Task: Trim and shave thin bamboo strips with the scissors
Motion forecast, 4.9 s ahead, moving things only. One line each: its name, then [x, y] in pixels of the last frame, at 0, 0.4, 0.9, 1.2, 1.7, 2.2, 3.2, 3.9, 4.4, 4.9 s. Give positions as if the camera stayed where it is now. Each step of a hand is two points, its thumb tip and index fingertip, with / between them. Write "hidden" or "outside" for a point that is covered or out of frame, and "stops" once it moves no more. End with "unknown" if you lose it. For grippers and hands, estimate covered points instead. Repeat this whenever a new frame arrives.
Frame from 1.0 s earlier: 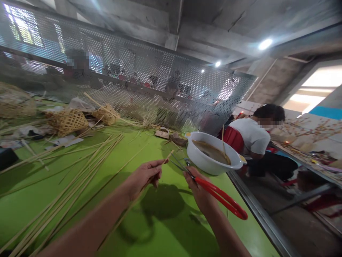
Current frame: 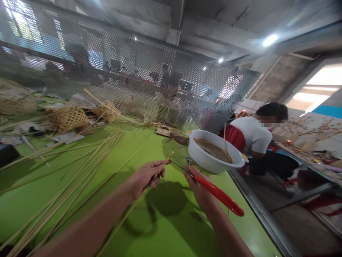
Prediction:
red-handled scissors: [209, 186] [209, 186] [212, 183] [212, 182] [201, 196] [191, 196] [189, 192] [191, 195] [195, 196] [196, 189]
right hand: [185, 173]/[184, 176] [184, 173]/[185, 181] [185, 174]/[186, 181] [185, 175]/[188, 183] [181, 180]/[182, 188] [181, 178]/[182, 183] [183, 177]/[183, 180] [182, 177]/[182, 182] [182, 175]/[183, 181] [187, 174]/[187, 179]

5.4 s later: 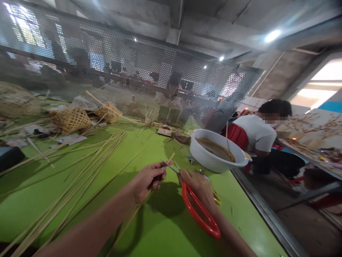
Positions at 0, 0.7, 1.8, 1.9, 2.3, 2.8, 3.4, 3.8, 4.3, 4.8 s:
red-handled scissors: [193, 199] [205, 194] [201, 194] [200, 194] [193, 196] [197, 198] [202, 191] [193, 201] [193, 203] [197, 190]
right hand: [181, 176]/[182, 183] [188, 171]/[187, 176] unknown

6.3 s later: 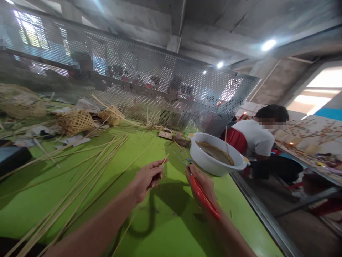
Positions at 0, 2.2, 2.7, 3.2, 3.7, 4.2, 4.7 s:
thin bamboo strip: [148, 190] hidden hidden hidden [138, 190] [142, 193] [140, 194]
dark maroon-handled scissors: hidden [36, 128] outside outside stops
right hand: [187, 172]/[188, 176] [32, 145]/[41, 144] outside [123, 140]/[126, 134] [158, 154]/[157, 158] [171, 151]/[167, 153] [169, 153]/[168, 155]

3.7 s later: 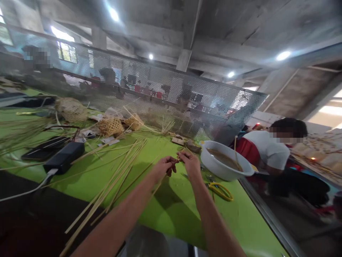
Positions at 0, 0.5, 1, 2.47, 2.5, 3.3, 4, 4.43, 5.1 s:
thin bamboo strip: [162, 180] [166, 182] [164, 183] [162, 185] [163, 185] [162, 182] [164, 180] [169, 177] [170, 173]
right hand: [178, 154]/[176, 157] [188, 152]/[185, 154] [187, 154]/[185, 156] [188, 154]/[185, 156] [188, 154]/[185, 156] [180, 158]/[179, 158] [184, 156]/[183, 157] [184, 157]/[182, 156] [194, 156]/[188, 159]

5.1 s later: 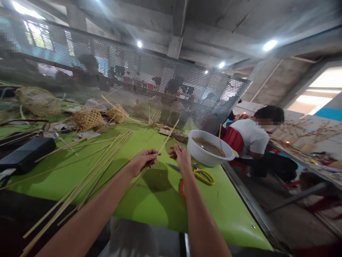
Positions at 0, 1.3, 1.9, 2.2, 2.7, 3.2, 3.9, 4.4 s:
red-handled scissors: [182, 188] [188, 170] [191, 155] [190, 158] [187, 159] [181, 164] [182, 165] [183, 163]
left hand: [159, 156]/[160, 155] [155, 151]/[158, 149] [157, 154]/[160, 149] stops
right hand: [175, 146]/[171, 149] [175, 156]/[179, 150] [178, 152]/[177, 152] [176, 155]/[175, 156] [173, 156]/[172, 156] [169, 160]/[168, 162] [169, 161]/[168, 164] [171, 159]/[170, 160]

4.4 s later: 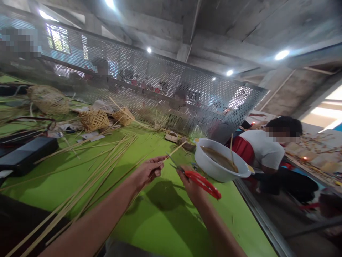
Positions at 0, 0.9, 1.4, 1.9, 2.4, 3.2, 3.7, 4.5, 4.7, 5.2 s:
red-handled scissors: [196, 178] [197, 179] [196, 180] [201, 177] [193, 182] [204, 167] [212, 171] [202, 182] [208, 181] [199, 185]
thin bamboo strip: [153, 171] [154, 172] [153, 171] [152, 172] [151, 172] [164, 176] [170, 194] [154, 176] stops
left hand: [164, 165]/[168, 158] [164, 164]/[168, 158] [165, 163]/[168, 158] [164, 163]/[168, 158] [164, 163]/[166, 158] [173, 169]/[171, 159] [181, 185]/[176, 179] [167, 166]/[169, 161] stops
right hand: [180, 171]/[177, 171] [182, 170]/[180, 171] [181, 171]/[179, 171] [182, 169]/[181, 168] [178, 173]/[176, 176] [187, 160]/[184, 165] [187, 161]/[188, 163] [180, 172]/[181, 177] [184, 169]/[185, 174] [178, 172]/[180, 177]

